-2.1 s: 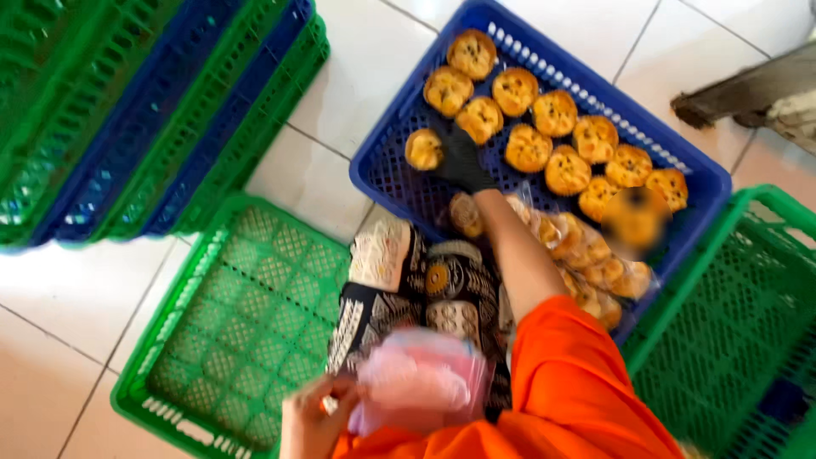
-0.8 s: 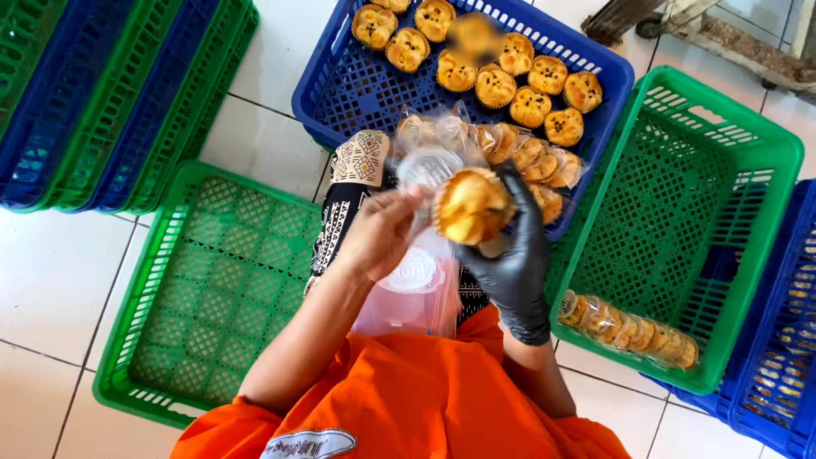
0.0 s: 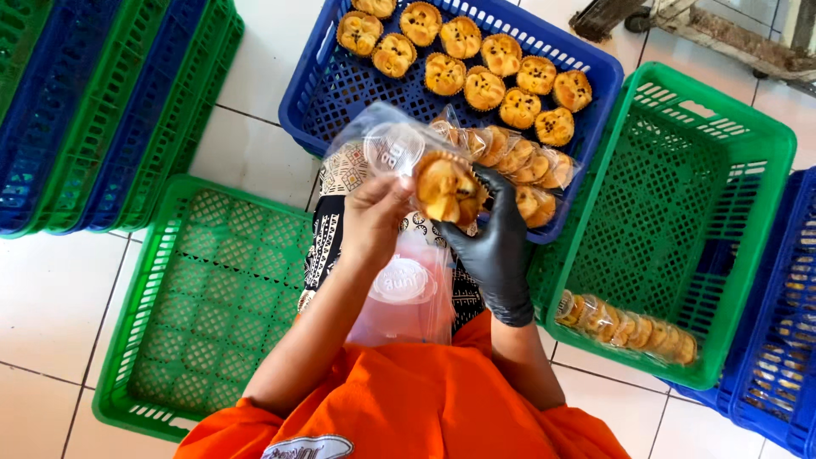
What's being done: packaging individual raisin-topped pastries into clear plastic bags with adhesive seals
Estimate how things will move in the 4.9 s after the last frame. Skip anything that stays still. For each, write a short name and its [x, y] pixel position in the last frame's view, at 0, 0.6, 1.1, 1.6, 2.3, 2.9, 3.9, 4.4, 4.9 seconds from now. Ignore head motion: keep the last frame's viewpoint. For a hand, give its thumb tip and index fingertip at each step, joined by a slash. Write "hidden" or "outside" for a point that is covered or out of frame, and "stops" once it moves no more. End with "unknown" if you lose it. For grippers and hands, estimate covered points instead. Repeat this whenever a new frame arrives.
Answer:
raisin-topped pastry: [449, 190] [455, 176] [442, 191] [398, 184] [408, 127] [432, 138] [441, 135] stops
raisin-topped pastry: [553, 126] [553, 126] [553, 126] [553, 126] [553, 126] [553, 126] [547, 132] [584, 131] [501, 188]
clear plastic bag with logo: [391, 149] [385, 148] [409, 151] [390, 173] [406, 123] [430, 135] [440, 132] stops
clear plastic bag with logo: hidden hidden hidden hidden [394, 282] [375, 276] [398, 267] [377, 207] [415, 142]
left hand: [410, 179]/[409, 179] [395, 170]/[412, 168] [432, 209]/[431, 193] [405, 176]/[404, 182] [366, 281]/[329, 262] [346, 294]/[331, 291] [376, 290]/[384, 287] [390, 224]/[397, 231] [399, 160]/[408, 177]
right hand: [435, 217]/[481, 167] [440, 204]/[488, 166] [417, 220]/[478, 151] [392, 224]/[400, 177] [422, 130]/[414, 121] [434, 145]/[437, 120] [558, 146]/[556, 110] [553, 152]/[613, 120] [483, 196]/[535, 178]

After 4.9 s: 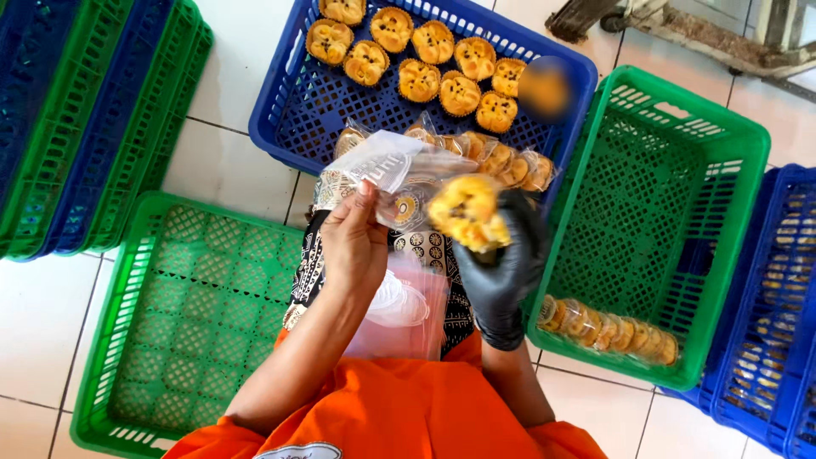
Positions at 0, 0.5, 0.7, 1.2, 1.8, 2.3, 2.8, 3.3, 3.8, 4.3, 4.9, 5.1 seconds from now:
raisin-topped pastry: [469, 213] [438, 211] [413, 219] [423, 209] [393, 132] [326, 150] [326, 141] stops
raisin-topped pastry: [496, 111] [496, 111] [496, 111] [496, 111] [496, 111] [496, 111] [496, 111] [496, 111] [496, 111] [494, 108] [539, 116] [517, 149]
clear plastic bag with logo: [380, 166] [386, 175] [372, 163] [421, 195] [389, 127] [323, 148] [325, 139] stops
clear plastic bag with logo: hidden hidden hidden hidden [367, 297] [375, 310] [371, 300] [466, 268] [461, 219] [224, 107] [254, 109] [271, 111]
left hand: [365, 183]/[375, 201] [417, 195]/[409, 181] [389, 190]/[386, 203] [447, 247]/[438, 236] [338, 250]/[371, 246] [335, 321]/[313, 302] [317, 303]/[329, 291] [425, 289]/[424, 272] [441, 221]/[448, 233] [241, 145]/[245, 136] [263, 138]/[273, 135] [279, 140]/[291, 139]
right hand: [452, 220]/[502, 203] [420, 236]/[470, 193] [413, 258]/[441, 194] [414, 235]/[456, 201] [411, 130]/[412, 110] [327, 168]/[313, 138] [466, 225]/[460, 200] [471, 267]/[490, 275] [489, 212]/[495, 208] [474, 110]/[509, 85] [518, 136]/[567, 102] [497, 170]/[555, 134]

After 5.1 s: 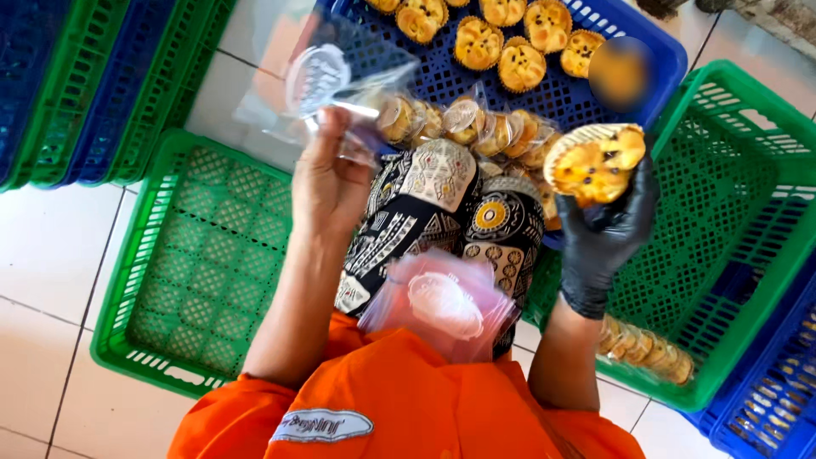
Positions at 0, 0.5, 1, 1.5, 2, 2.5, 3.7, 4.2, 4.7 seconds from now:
raisin-topped pastry: [594, 163] [533, 207] [508, 204] [493, 223] [522, 237] [518, 207] [596, 126] [615, 120] [615, 120]
clear plastic bag with logo: [319, 80] [403, 129] [432, 146] [457, 183] [506, 188] [521, 198] [598, 121] [616, 119] [616, 119]
clear plastic bag with logo: hidden hidden hidden hidden hidden hidden [399, 287] [454, 186] [436, 136]
left hand: [323, 113]/[336, 113] [414, 163]/[424, 162] [475, 211]/[477, 183] [502, 265]/[507, 224] [507, 206]/[509, 205] [528, 235]/[519, 235] [362, 291]/[350, 297] [412, 202]/[412, 208] [431, 158]/[435, 159]
right hand: [564, 183]/[648, 156] [506, 226]/[590, 219] [488, 236]/[545, 200] [478, 248]/[533, 203] [500, 277]/[558, 236] [500, 225]/[542, 187] [617, 118]/[605, 116] [530, 212]/[537, 181] [559, 103]/[544, 86]

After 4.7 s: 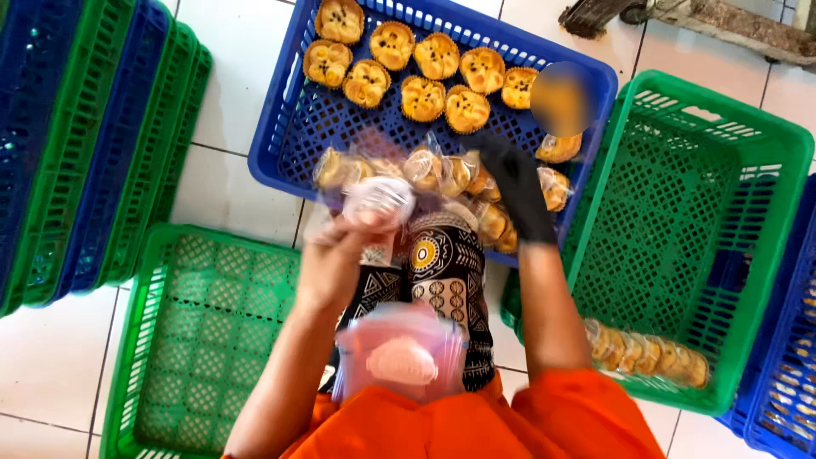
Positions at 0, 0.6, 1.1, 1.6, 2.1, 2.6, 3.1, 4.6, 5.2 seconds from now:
raisin-topped pastry: [467, 110] [484, 103] [449, 216] [436, 240] [432, 225] [532, 127] stops
clear plastic bag with logo: [377, 201] [350, 165] [383, 184] [403, 204] [436, 210] [528, 126] stops
clear plastic bag with logo: hidden hidden hidden hidden hidden [405, 358] [391, 344] [385, 188] [305, 144]
left hand: [377, 222]/[382, 221] [324, 158]/[338, 159] [380, 207]/[386, 216] [442, 272]/[435, 244] [457, 276]/[442, 255] [375, 307]/[359, 287] [343, 354]/[344, 352] [373, 195]/[382, 206] [302, 165]/[316, 163]
right hand: [489, 146]/[474, 132] [468, 118]/[509, 84] [437, 244]/[481, 201] [407, 272]/[474, 235] [434, 270]/[451, 256] [542, 139]/[534, 123] [533, 157]/[526, 135] [413, 199]/[405, 184] [408, 112]/[425, 78]

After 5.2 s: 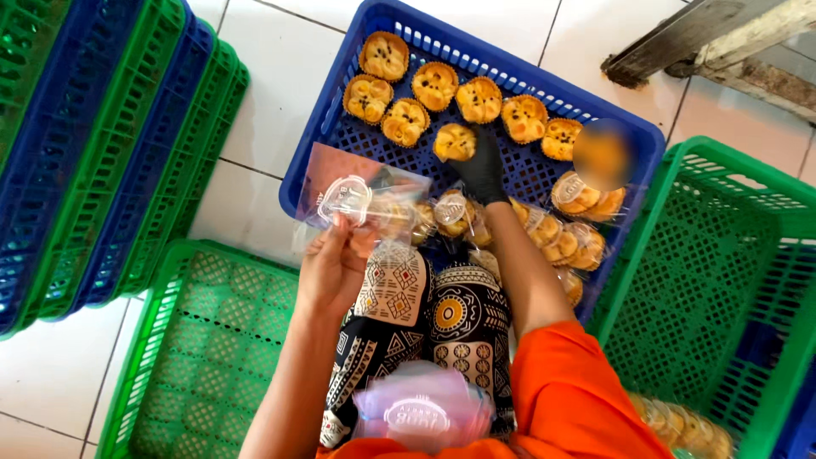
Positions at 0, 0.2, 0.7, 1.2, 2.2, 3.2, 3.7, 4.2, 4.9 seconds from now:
raisin-topped pastry: [454, 143] [499, 157] [476, 281] [466, 333] [486, 273] [546, 183] stops
raisin-topped pastry: [405, 121] [405, 121] [405, 121] [405, 121] [405, 121] [405, 121] [405, 121] [399, 116] [461, 170]
clear plastic bag with logo: [347, 200] [353, 201] [401, 236] [426, 261] [482, 255] [542, 180] stops
clear plastic bag with logo: hidden hidden hidden hidden hidden [391, 393] [406, 371] [281, 224] [310, 201]
left hand: [341, 221]/[356, 220] [347, 218]/[362, 220] [396, 274]/[408, 285] [436, 337]/[433, 333] [515, 405]/[513, 373] [338, 427]/[348, 442] [396, 405]/[417, 393] [292, 242]/[289, 253] [314, 218]/[326, 224]
right hand: [446, 160]/[468, 127] [473, 183]/[516, 140] [470, 334]/[524, 298] [460, 415]/[525, 350] [492, 332]/[505, 298] [575, 337]/[580, 316] [448, 373]/[455, 358] [424, 129]/[397, 92] [440, 188]/[482, 144]

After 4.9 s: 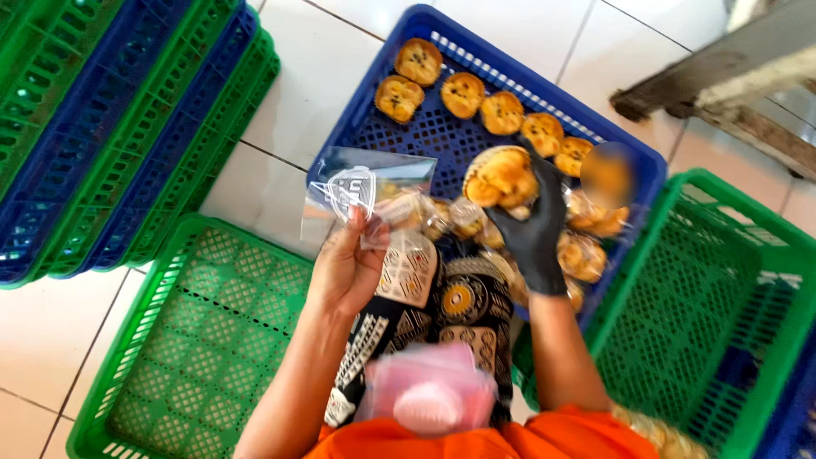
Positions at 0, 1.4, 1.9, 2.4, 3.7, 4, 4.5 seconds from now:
raisin-topped pastry: [500, 179] [474, 297] [529, 192] [536, 189] stops
raisin-topped pastry: [399, 98] [399, 98] [399, 98] [399, 98] [399, 98] [396, 95] [429, 122]
clear plastic bag with logo: [352, 193] [478, 293] [526, 189] [533, 186] stops
clear plastic bag with logo: hidden [435, 436] [425, 407] [432, 386] [390, 213] [327, 194] [314, 170]
left hand: [356, 209]/[366, 216] [483, 369]/[477, 374] [390, 400]/[358, 382] [377, 382]/[378, 383] [377, 223]/[395, 227] [325, 211]/[331, 209] [310, 187]/[323, 188]
right hand: [479, 194]/[527, 156] [479, 333]/[481, 293] [536, 199]/[533, 171] [576, 317]/[575, 294] [420, 210]/[413, 181] [382, 126]/[413, 71] [424, 146]/[444, 103]

